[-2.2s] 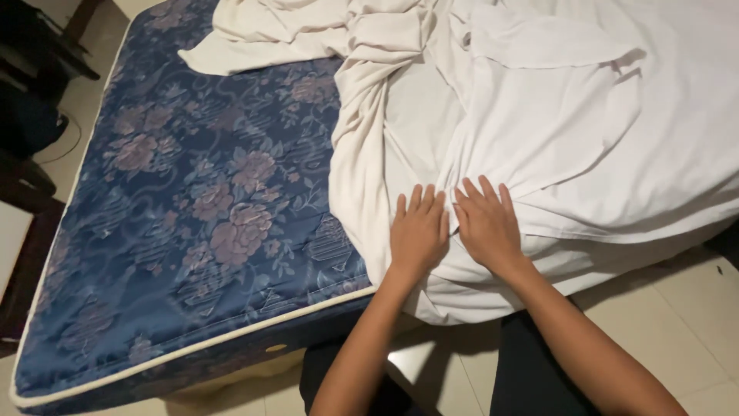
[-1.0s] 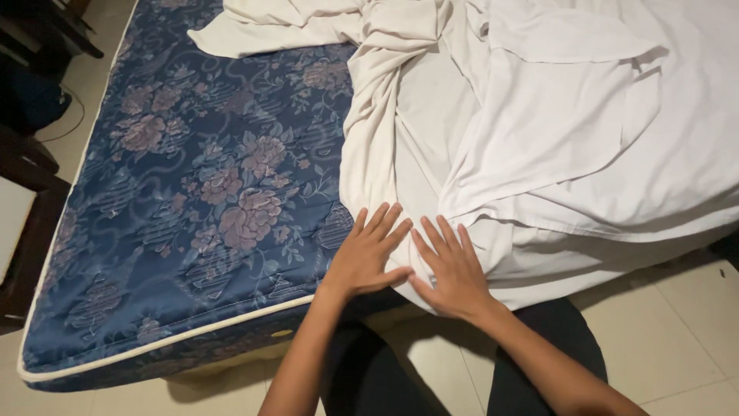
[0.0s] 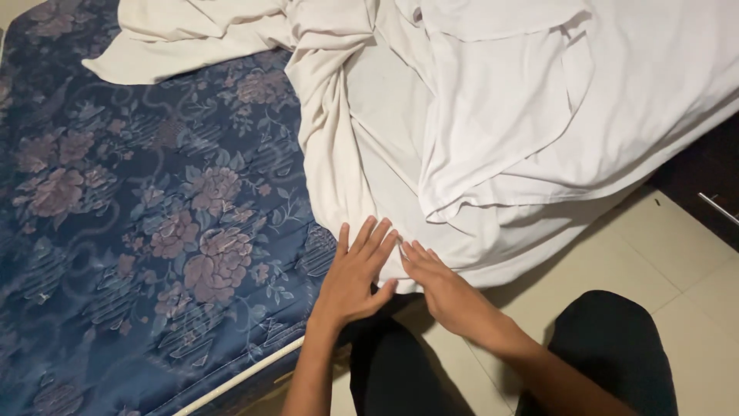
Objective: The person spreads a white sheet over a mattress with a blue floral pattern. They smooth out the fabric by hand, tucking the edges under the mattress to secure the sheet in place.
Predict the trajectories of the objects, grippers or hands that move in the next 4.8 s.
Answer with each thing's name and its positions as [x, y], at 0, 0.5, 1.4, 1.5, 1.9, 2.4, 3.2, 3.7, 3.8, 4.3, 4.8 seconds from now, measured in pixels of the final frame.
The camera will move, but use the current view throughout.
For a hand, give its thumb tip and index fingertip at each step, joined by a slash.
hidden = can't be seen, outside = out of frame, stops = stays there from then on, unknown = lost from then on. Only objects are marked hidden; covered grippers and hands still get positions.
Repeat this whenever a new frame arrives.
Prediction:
white bed sheet: [439, 116] [446, 104] [451, 106] [451, 104] [436, 114] [440, 110] [440, 112] [443, 110] [447, 108] outside [452, 32]
left hand: [397, 284]/[394, 232] [418, 192]/[416, 142] [424, 194]/[427, 163] [417, 194]/[418, 160] [358, 238]/[369, 209] [366, 218]/[375, 176] [343, 240]/[353, 203] [351, 245]/[355, 207] [357, 248]/[360, 208] [406, 239]/[373, 187] [510, 287]/[434, 213]
right hand: [431, 281]/[403, 257] [504, 149]/[488, 119] [443, 190]/[436, 167] [434, 190]/[427, 166] [381, 244]/[374, 217] [402, 241]/[397, 193] [384, 263]/[361, 223] [371, 279]/[364, 223] [374, 281]/[369, 225] [418, 228]/[411, 194] [610, 201]/[600, 151]

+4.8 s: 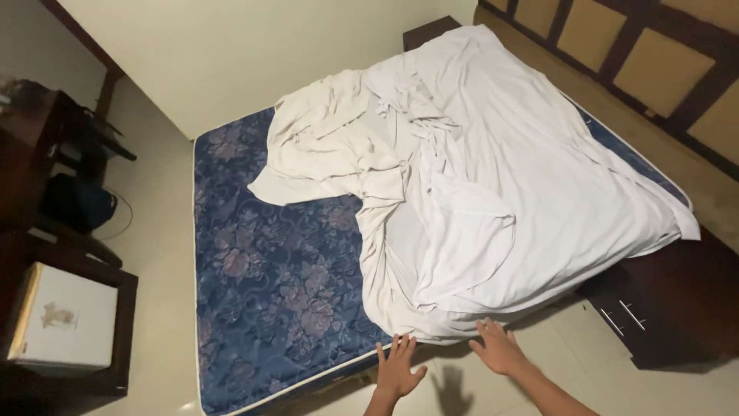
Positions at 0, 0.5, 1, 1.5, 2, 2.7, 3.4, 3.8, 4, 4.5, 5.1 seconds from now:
white bed sheet: [462, 185] [462, 185] [462, 185] [462, 185] [462, 185] [462, 185] [462, 185] [462, 185] [462, 185] [410, 234] [406, 257]
left hand: [428, 370]/[412, 338] [432, 349]/[422, 324] [398, 344]/[397, 322] [375, 347]/[381, 325] [345, 378]/[350, 354] [295, 349]/[306, 323] [297, 338]/[309, 314] [313, 329]/[326, 306] [325, 314]/[338, 293] [359, 285]/[374, 274] [381, 293]/[396, 285]
right hand: [471, 346]/[480, 322] [459, 327]/[468, 305] [444, 333]/[459, 314] [416, 345]/[439, 329] [398, 367]/[420, 350] [338, 352]/[363, 339] [354, 357]/[382, 345] [363, 346]/[383, 331] [360, 334]/[385, 316] [364, 312]/[389, 294] [383, 310]/[393, 295]

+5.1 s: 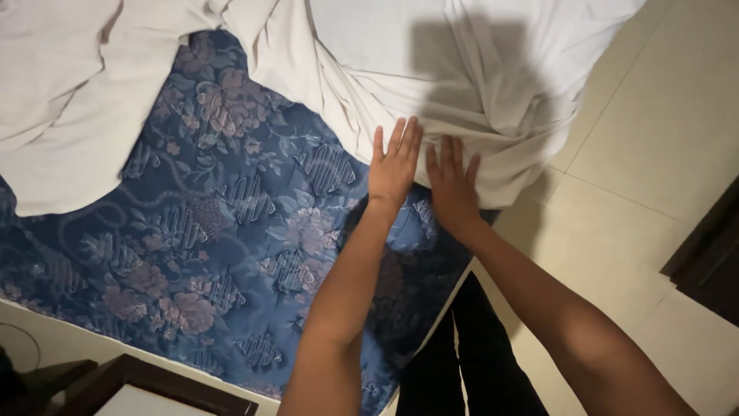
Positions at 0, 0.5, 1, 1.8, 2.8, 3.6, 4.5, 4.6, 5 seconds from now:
white bed sheet: [393, 64] [378, 64] [380, 71] [373, 81] [368, 109] [372, 84] [363, 60] [362, 69] [364, 91]
left hand: [408, 158]/[418, 125] [407, 190]/[408, 159] [372, 185]/[405, 152] [381, 215]/[393, 184] [399, 219]/[413, 190] [392, 253]/[412, 222] [383, 250]/[386, 222] [385, 254]/[387, 226] [399, 273]/[414, 236]
right hand: [437, 180]/[433, 146] [438, 208]/[428, 175] [442, 215]/[430, 168] [450, 227]/[433, 198] [441, 231]/[422, 199] [444, 270]/[425, 228] [427, 260]/[409, 233] [428, 264]/[411, 237] [429, 286]/[421, 236]

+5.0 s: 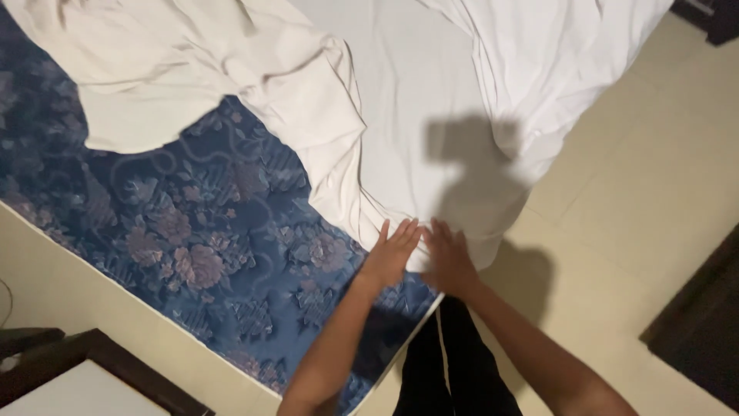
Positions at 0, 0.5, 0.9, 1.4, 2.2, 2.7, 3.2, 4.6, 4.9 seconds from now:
white bed sheet: [398, 110] [400, 127] [400, 143] [402, 127] [397, 137] [408, 117] [406, 114] [402, 140] [402, 154]
left hand: [400, 259]/[419, 228] [426, 256]/[430, 215] [428, 249]/[435, 226] [448, 198]/[454, 186] [421, 245]/[435, 225] [453, 170]/[452, 129] [448, 201]/[464, 146] [414, 260]/[426, 229] [414, 282]/[422, 254]
right hand: [424, 276]/[425, 230] [435, 258]/[453, 222] [436, 253]/[445, 227] [471, 200]/[469, 192] [452, 252]/[442, 229] [494, 185]/[513, 152] [455, 204]/[474, 152] [452, 259]/[441, 232] [450, 281]/[437, 253]

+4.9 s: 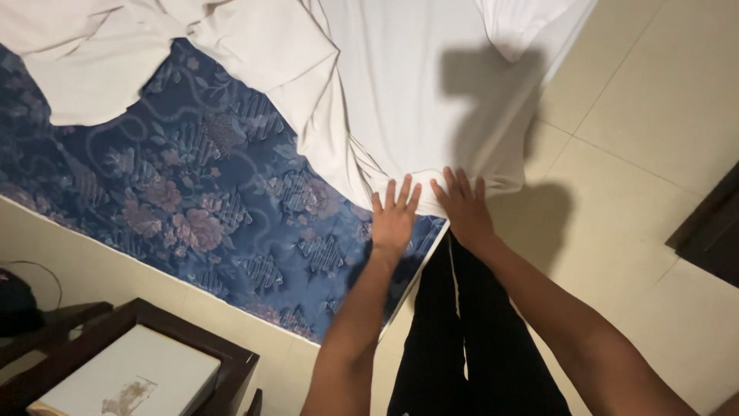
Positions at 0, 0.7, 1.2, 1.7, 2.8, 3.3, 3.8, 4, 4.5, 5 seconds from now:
white bed sheet: [381, 75] [381, 71] [383, 53] [379, 82] [375, 82] [368, 105] [369, 113] [371, 122] [368, 116] [370, 122]
left hand: [414, 214]/[418, 184] [415, 191]/[416, 166] [411, 198]/[412, 173] [413, 223]/[414, 197] [384, 204]/[387, 176] [383, 241]/[383, 216] [353, 234]/[374, 208] [362, 230]/[381, 205] [373, 235]/[382, 214] [377, 251]/[380, 230]
right hand: [450, 208]/[433, 180] [439, 198]/[425, 171] [434, 204]/[421, 180] [440, 230]/[425, 204] [417, 214]/[399, 190] [418, 249]/[401, 222] [392, 264]/[389, 213] [388, 262]/[383, 216] [401, 249]/[389, 223] [401, 264]/[388, 239]

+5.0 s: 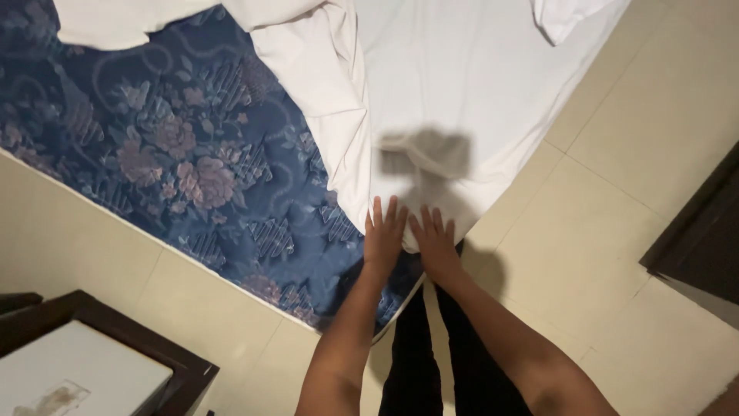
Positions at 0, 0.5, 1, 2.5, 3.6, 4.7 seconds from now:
white bed sheet: [410, 92] [410, 94] [415, 95] [398, 125] [387, 128] [363, 121]
left hand: [398, 227]/[404, 206] [397, 253]/[407, 225] [404, 250]/[410, 247] [375, 220]/[389, 199] [356, 189]/[372, 170] [291, 208]/[317, 188]
right hand: [423, 241]/[412, 214] [432, 262]/[424, 228] [452, 251]/[440, 216] [403, 228]/[394, 208] [391, 226]/[389, 197] [325, 251]/[341, 208]

